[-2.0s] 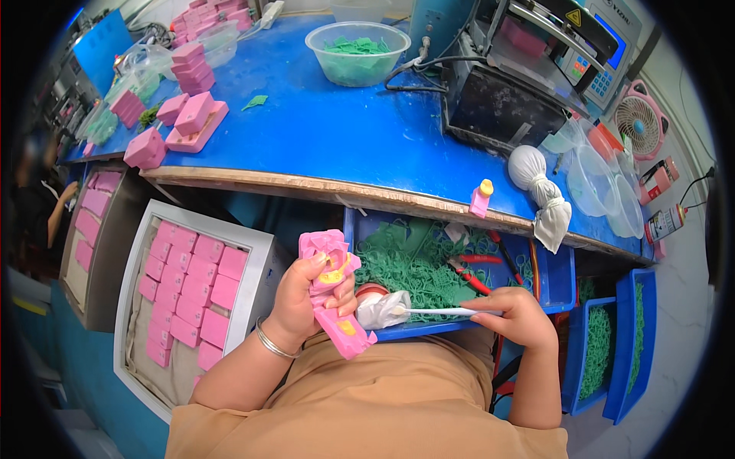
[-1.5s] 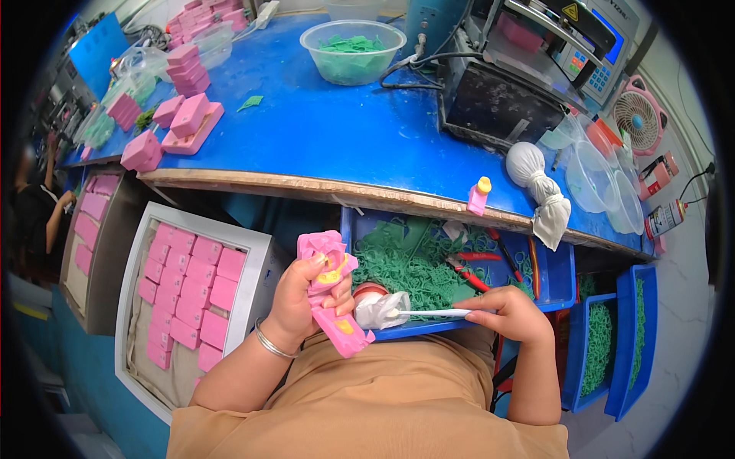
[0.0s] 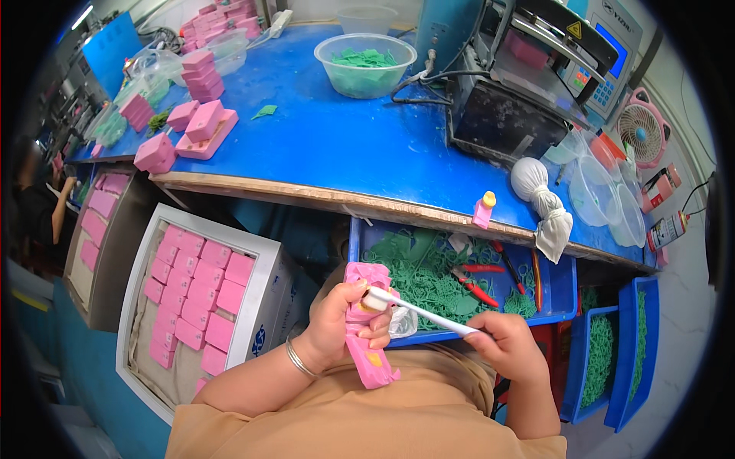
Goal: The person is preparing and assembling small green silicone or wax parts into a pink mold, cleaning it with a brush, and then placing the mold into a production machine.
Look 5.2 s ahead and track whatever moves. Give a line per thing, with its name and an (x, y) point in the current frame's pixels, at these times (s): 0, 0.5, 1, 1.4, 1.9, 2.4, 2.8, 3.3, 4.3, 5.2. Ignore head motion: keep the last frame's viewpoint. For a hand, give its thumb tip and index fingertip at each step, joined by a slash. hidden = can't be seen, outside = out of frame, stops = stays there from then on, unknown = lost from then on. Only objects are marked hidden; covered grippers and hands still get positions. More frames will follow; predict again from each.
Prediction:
white toothbrush: (427, 314) (404, 324) (420, 316) (457, 325) (448, 326) (439, 327) (467, 316) (431, 317) (408, 317) (404, 315)
pink silicone mold: (369, 319) (362, 305) (353, 305) (330, 293) (333, 293) (334, 293) (342, 299) (372, 320) (358, 305) (357, 306)
left hand: (359, 279)/(386, 304) (346, 277)/(370, 297) (332, 280)/(363, 290) (309, 264)/(337, 276) (311, 263)/(340, 276) (316, 267)/(340, 275) (325, 271)/(349, 281) (360, 284)/(383, 307) (342, 276)/(368, 290) (341, 276)/(364, 289)
right hand: (468, 337)/(468, 336) (443, 360)/(448, 354) (456, 348)/(463, 335) (493, 334)/(491, 323) unknown

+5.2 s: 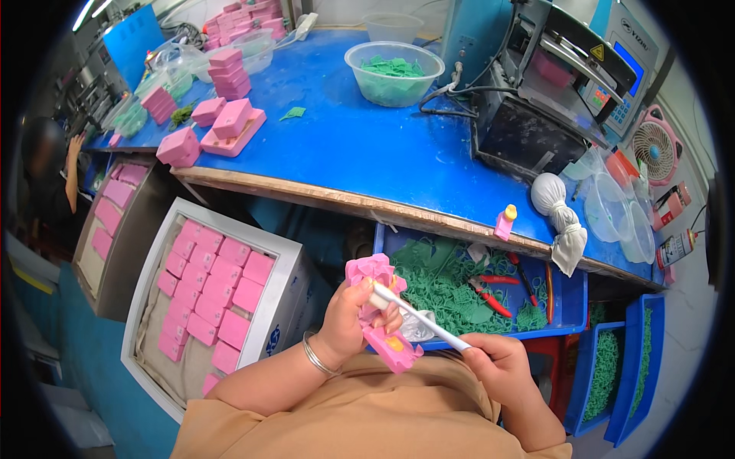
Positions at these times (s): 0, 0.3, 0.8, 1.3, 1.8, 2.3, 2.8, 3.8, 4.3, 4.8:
white toothbrush: (425, 320) (435, 320) (438, 311) (448, 158) (440, 165) stops
pink silicone mold: (380, 310) (376, 308) (373, 309) (399, 309) (408, 316) (431, 327) (438, 365) (431, 308) (439, 314) (442, 325)
pink and yellow mold insert: (505, 223) (505, 223) (505, 223) (503, 221) (501, 220) (445, 320) (435, 346) hidden hidden hidden
left hand: (366, 280)/(387, 293) (362, 276)/(385, 289) (362, 276)/(390, 289) (404, 316)/(408, 295) (402, 323)/(416, 282) (400, 324)/(430, 300) (424, 356)/(442, 334) (417, 309)/(432, 276) (436, 333)/(445, 293) (435, 339)/(451, 306)
right hand: (461, 354)/(456, 340) (473, 349)/(475, 333) (472, 343)/(481, 321) (474, 222)/(473, 189) (499, 232)/(508, 209) (471, 341)/(459, 312) (440, 332)/(456, 326) (448, 330)/(463, 301) (444, 334)/(462, 307) (445, 339)/(462, 312)

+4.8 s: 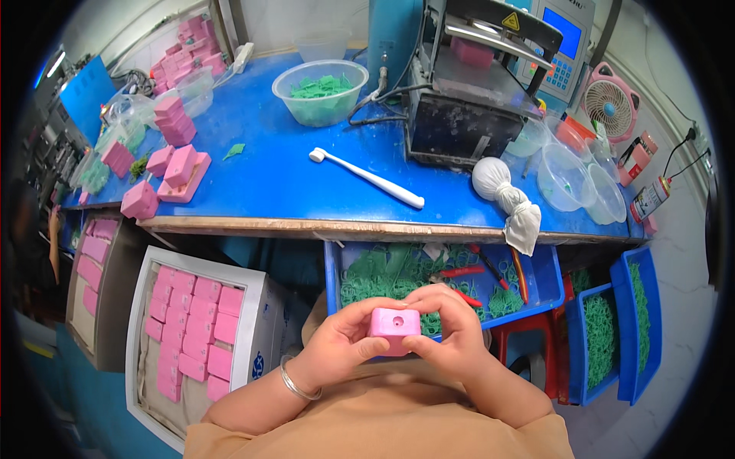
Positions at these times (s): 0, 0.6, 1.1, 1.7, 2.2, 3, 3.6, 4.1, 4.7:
pink silicone mold: (395, 328) (313, 202) (330, 212) (372, 272) (404, 314) (505, 118) (474, 61) hidden hidden
pink silicone mold: (472, 53) (472, 53) (490, 191) (301, 177) (305, 184) (302, 189) (303, 188) stops
clear plastic plate: (481, 86) (480, 87) (465, 240) (374, 307) (407, 302) (505, 178) (482, 90) (483, 91) (480, 82)
left hand: (389, 343)/(402, 309) (323, 235)/(313, 172) (360, 256)/(316, 163) (329, 217)/(291, 153) (392, 352)/(405, 343) (323, 212)/(297, 168) (329, 205)/(301, 168) (326, 205)/(301, 169) (307, 200)/(288, 163)
right hand: (402, 341)/(414, 313) (522, 98)/(493, 111) (519, 280)/(473, 259) (422, 355)/(383, 318) (410, 370)/(386, 337) (558, 242)/(501, 196) (533, 112)/(513, 119) (523, 106)/(505, 120) (496, 93)/(488, 113)

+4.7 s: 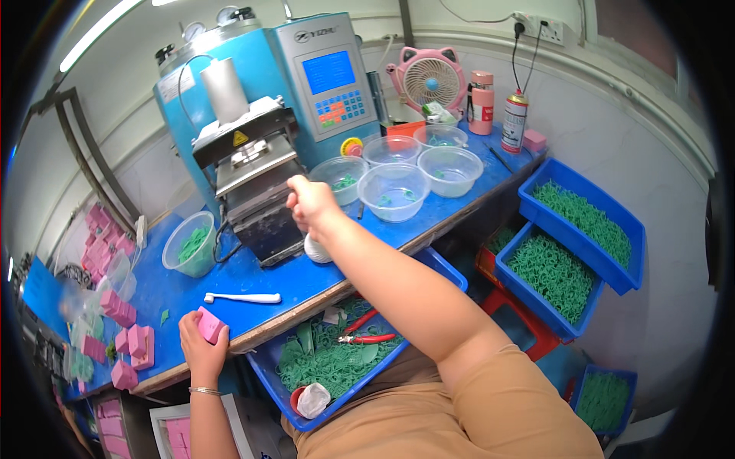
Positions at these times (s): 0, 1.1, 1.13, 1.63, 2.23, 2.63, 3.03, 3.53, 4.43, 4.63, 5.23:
pink silicone mold: (209, 326) outside outside outside hidden hidden hidden outside stops
pink silicone mold: (180, 426) (180, 426) (180, 426) (180, 426) (180, 426) (180, 426) (189, 421) (272, 403) (266, 412) (263, 415) (260, 402)
small pink mold insert: hidden hidden hidden hidden hidden hidden hidden hidden (277, 408) (274, 411) (306, 278)
left hand: (223, 331)/(196, 313) outside outside outside (180, 422)/(179, 431) (178, 421)/(180, 432) (203, 425)/(180, 414) (312, 412)/(286, 383) (285, 415)/(275, 403) (280, 420)/(273, 409) (271, 410)/(270, 384)
right hand: (287, 179)/(289, 200) (315, 153)/(325, 175) (313, 155)/(323, 177) (320, 150)/(328, 170) (302, 162)/(309, 190) (298, 163)/(307, 191) (299, 180)/(308, 213) (284, 400)/(300, 386) (300, 394)/(323, 414) (301, 397)/(326, 418) (324, 295)/(327, 313)

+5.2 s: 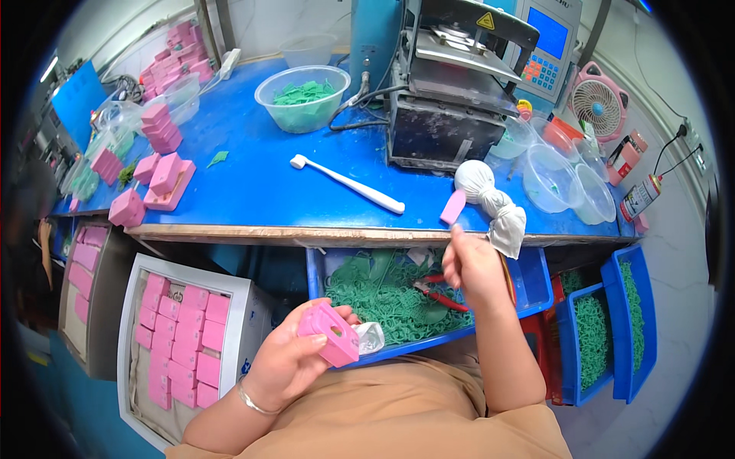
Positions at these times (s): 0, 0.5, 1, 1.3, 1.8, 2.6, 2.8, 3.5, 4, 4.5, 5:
pink silicone mold: (330, 334) (364, 327) (330, 321) (346, 340) (343, 341) (355, 337) stops
green wax ring: hidden (379, 323) (332, 296) (349, 322) (354, 347) hidden hidden hidden (360, 344) stops
left hand: (322, 340)/(332, 303) (350, 359)/(333, 297) (313, 282)/(351, 290) (310, 294)/(350, 298) (304, 301)/(353, 309) (365, 325)/(359, 293) (376, 346)/(363, 296) (364, 324)/(353, 289) (348, 315)/(357, 288) stops
right hand: (449, 233)/(435, 254) (393, 310)/(377, 309) (358, 380)/(359, 366) (363, 350)/(365, 312) (363, 350)/(362, 340) (366, 332)/(368, 325) (366, 348)/(369, 334) (363, 347)/(361, 337) (366, 343)/(370, 338) stops

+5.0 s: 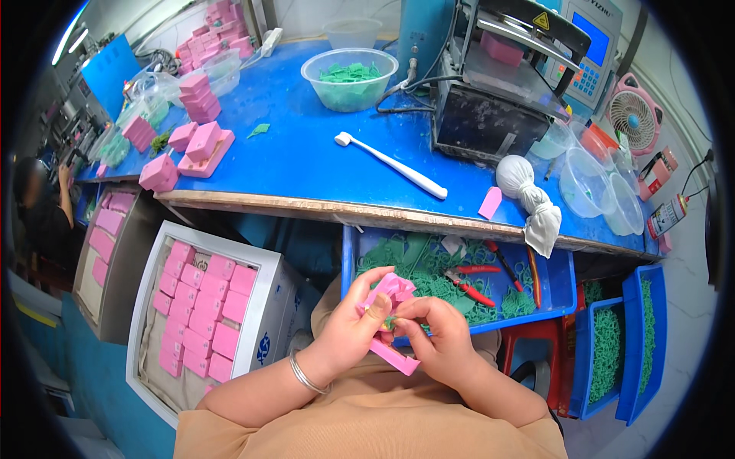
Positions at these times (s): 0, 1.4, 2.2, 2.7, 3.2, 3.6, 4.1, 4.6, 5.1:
pink silicone mold: (388, 320) (384, 319) (376, 315) (360, 333) (344, 359) (381, 363) (390, 362) (386, 363) (382, 358)
green wax ring: (389, 322) (401, 309) (428, 314) (433, 298) (419, 323) (396, 320) (396, 337) (391, 322) (385, 320)
left hand: (383, 293)/(391, 271) (387, 295)/(391, 275) (353, 275)/(385, 293) (376, 335)/(380, 306) (337, 300)/(361, 327) (392, 342)/(406, 308) (393, 343)/(410, 323) (396, 342)/(404, 321) (389, 331)/(395, 323)
right hand: (400, 323)/(403, 318) (414, 313)/(408, 308) (439, 315)/(433, 321) (453, 307)/(436, 330) (435, 312)/(416, 330) (412, 331)/(401, 340) (400, 337)/(396, 324) (397, 340)/(404, 333) (398, 336)/(399, 329)

